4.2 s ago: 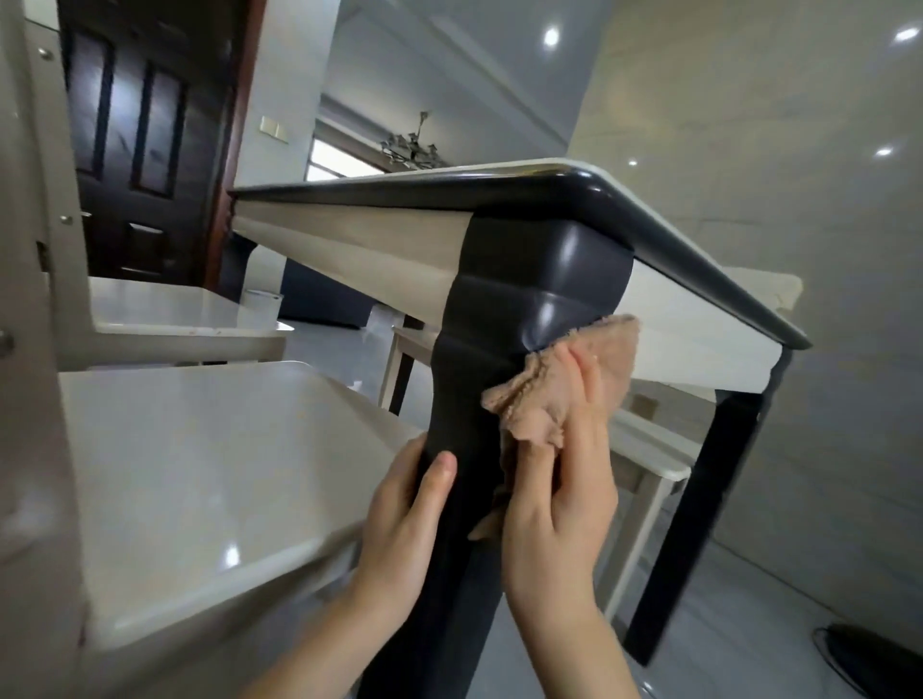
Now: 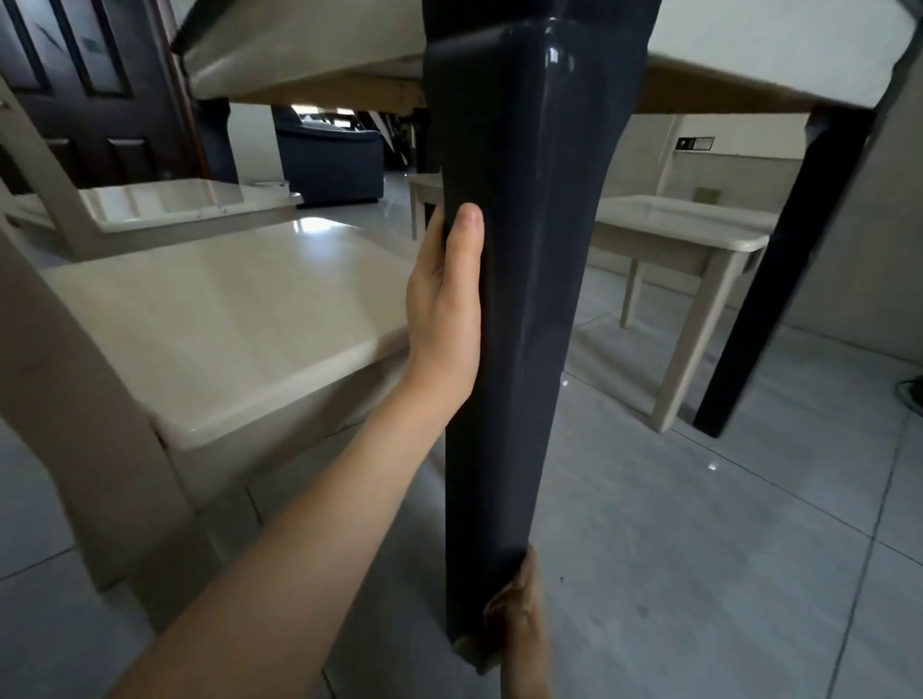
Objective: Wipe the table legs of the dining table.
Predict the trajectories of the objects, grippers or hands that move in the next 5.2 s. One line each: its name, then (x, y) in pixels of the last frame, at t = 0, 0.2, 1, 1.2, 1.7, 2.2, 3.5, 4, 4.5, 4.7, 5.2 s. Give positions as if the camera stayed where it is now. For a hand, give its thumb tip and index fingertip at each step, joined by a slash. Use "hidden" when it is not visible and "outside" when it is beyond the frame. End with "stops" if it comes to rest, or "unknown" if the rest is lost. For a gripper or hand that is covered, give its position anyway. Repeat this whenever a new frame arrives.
brown cleaning cloth: hidden (509, 557) hidden hidden hidden hidden outside outside outside outside outside

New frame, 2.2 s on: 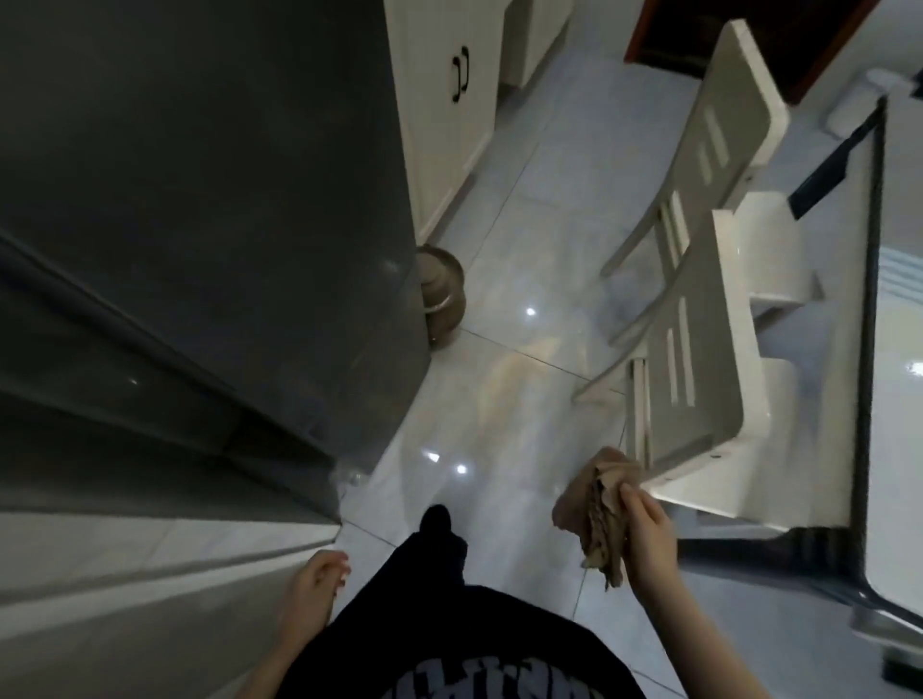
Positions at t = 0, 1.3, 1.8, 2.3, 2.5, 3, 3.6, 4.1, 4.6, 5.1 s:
brown cleaning cloth: (598, 507) (622, 146) (653, 92) outside outside outside outside (890, 12) outside outside
left hand: (335, 570)/(350, 571) (461, 172)/(468, 172) (517, 60)/(525, 56) (526, 10)/(532, 13) outside outside outside outside outside outside
right hand: (623, 491)/(610, 492) (639, 132)/(629, 142) (666, 83)/(658, 89) outside outside outside outside (906, 11)/(897, 12) outside outside

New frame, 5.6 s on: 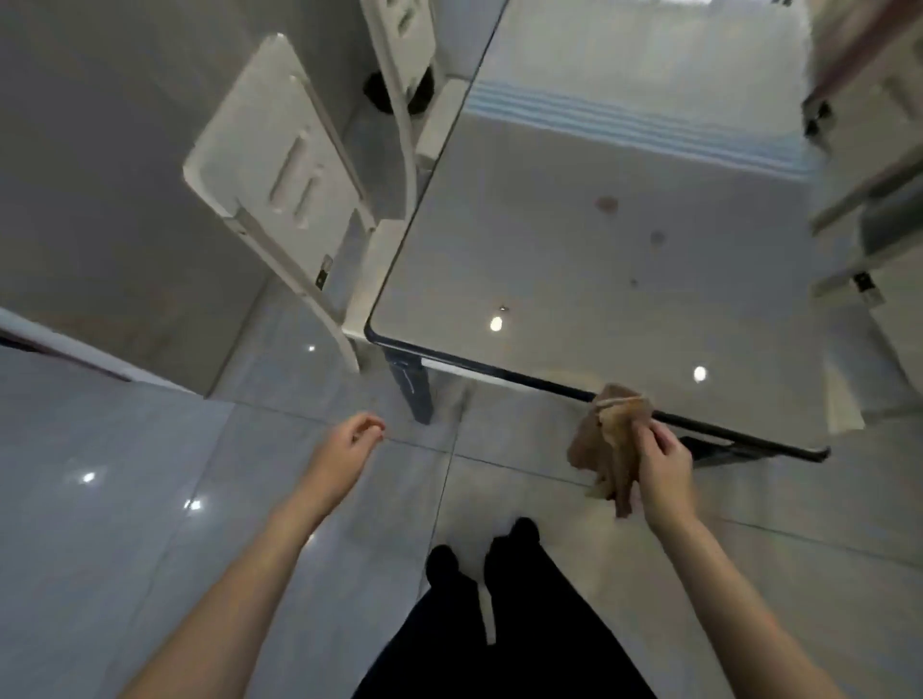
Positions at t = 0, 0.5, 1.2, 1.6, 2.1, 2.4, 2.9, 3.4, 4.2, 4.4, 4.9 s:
brown cleaning cloth: (607, 442) (551, 342) (526, 156) (523, 300) (459, 172) (596, 212) (529, 312) (610, 204) (496, 145) (450, 202) (595, 152)
left hand: (378, 432)/(386, 438) (465, 289)/(460, 277) (447, 285)/(451, 264) (448, 287)/(452, 264) (449, 288)/(453, 266) (447, 285)/(451, 266) (448, 284)/(446, 271) (450, 283)/(448, 268) (451, 280)/(453, 264) (449, 284)/(452, 262) (447, 286)/(451, 265)
right hand: (637, 418)/(620, 422) (535, 358)/(533, 341) (502, 162)/(505, 145) (531, 318)/(504, 303) (439, 183)/(433, 165) (581, 234)/(571, 211) (515, 335)/(501, 309) (580, 204)/(594, 187) (470, 148)/(477, 128) (437, 222)/(426, 202) (570, 145)/(586, 136)

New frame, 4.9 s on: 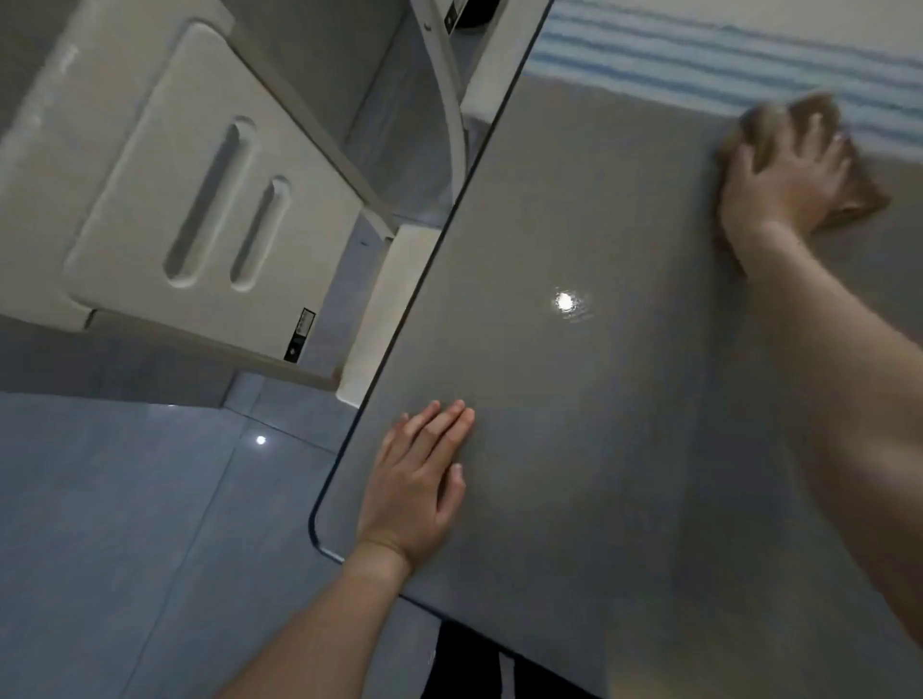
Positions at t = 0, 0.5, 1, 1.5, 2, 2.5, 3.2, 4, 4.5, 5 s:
brown cleaning cloth: (796, 166) (831, 638) (843, 518) outside outside outside outside outside outside outside
left hand: (454, 463)/(469, 412) (458, 467)/(465, 413) (461, 468)/(459, 416) (845, 510)/(870, 452) (843, 504)/(872, 448) (835, 501)/(872, 446) (835, 517)/(876, 457) (847, 503)/(863, 445) (843, 504)/(871, 446) (838, 504)/(864, 449)
right hand: (743, 150)/(781, 124) (760, 668)/(757, 597) (761, 526)/(783, 463) outside outside/(887, 646) outside outside outside outside outside

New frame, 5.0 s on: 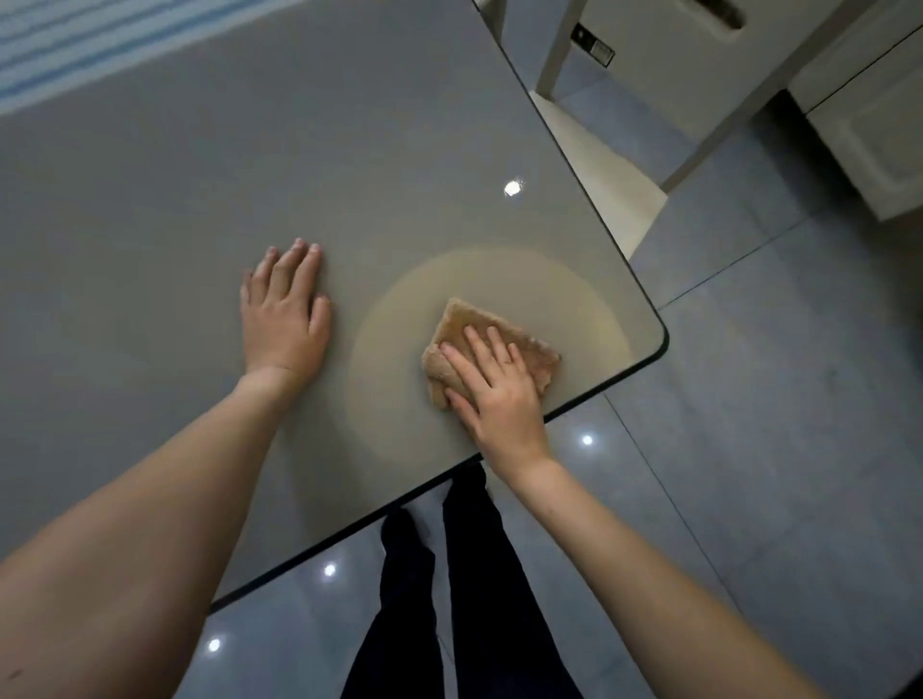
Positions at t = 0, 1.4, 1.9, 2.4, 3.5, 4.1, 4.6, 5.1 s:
brown cleaning cloth: (487, 356) (687, 535) (618, 390) (599, 369) (571, 369) (549, 380) (582, 366) (573, 370)
left hand: (319, 299)/(312, 253) (497, 563)/(491, 527) (530, 374)/(523, 349) (552, 369)/(553, 353) (551, 371)/(552, 349) (550, 365)/(548, 353) (554, 359)/(544, 358) (549, 372)/(545, 351)
right hand: (451, 388)/(450, 349) (732, 513)/(667, 504) (645, 381)/(625, 367) (614, 370)/(604, 351) (573, 371)/(592, 356) (551, 376)/(569, 365) (583, 368)/(595, 352) (562, 375)/(601, 353)

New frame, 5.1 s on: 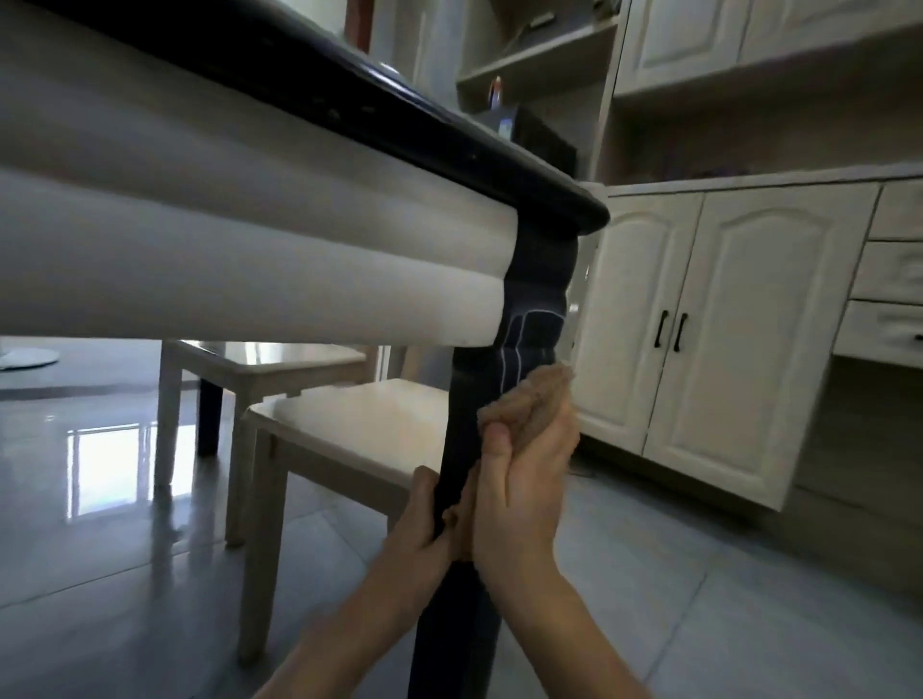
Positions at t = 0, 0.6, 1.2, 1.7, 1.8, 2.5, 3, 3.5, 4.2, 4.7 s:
brown cleaning cloth: (516, 432) (544, 413) (516, 426) (516, 431) (515, 381) (539, 395) (537, 392) (528, 480) (502, 562) outside
left hand: (476, 505)/(458, 494) (480, 506)/(464, 498) (469, 484)/(462, 478) (478, 488)/(467, 483) (478, 496)/(466, 485) stops
right hand: (495, 424)/(548, 376) (554, 367)/(549, 346) (494, 451)/(533, 387) (497, 462)/(534, 390) (485, 414)/(504, 338) (527, 403)/(559, 338) (531, 398)/(562, 338) (531, 463)/(551, 415) (506, 530)/(535, 485) outside/(478, 674)

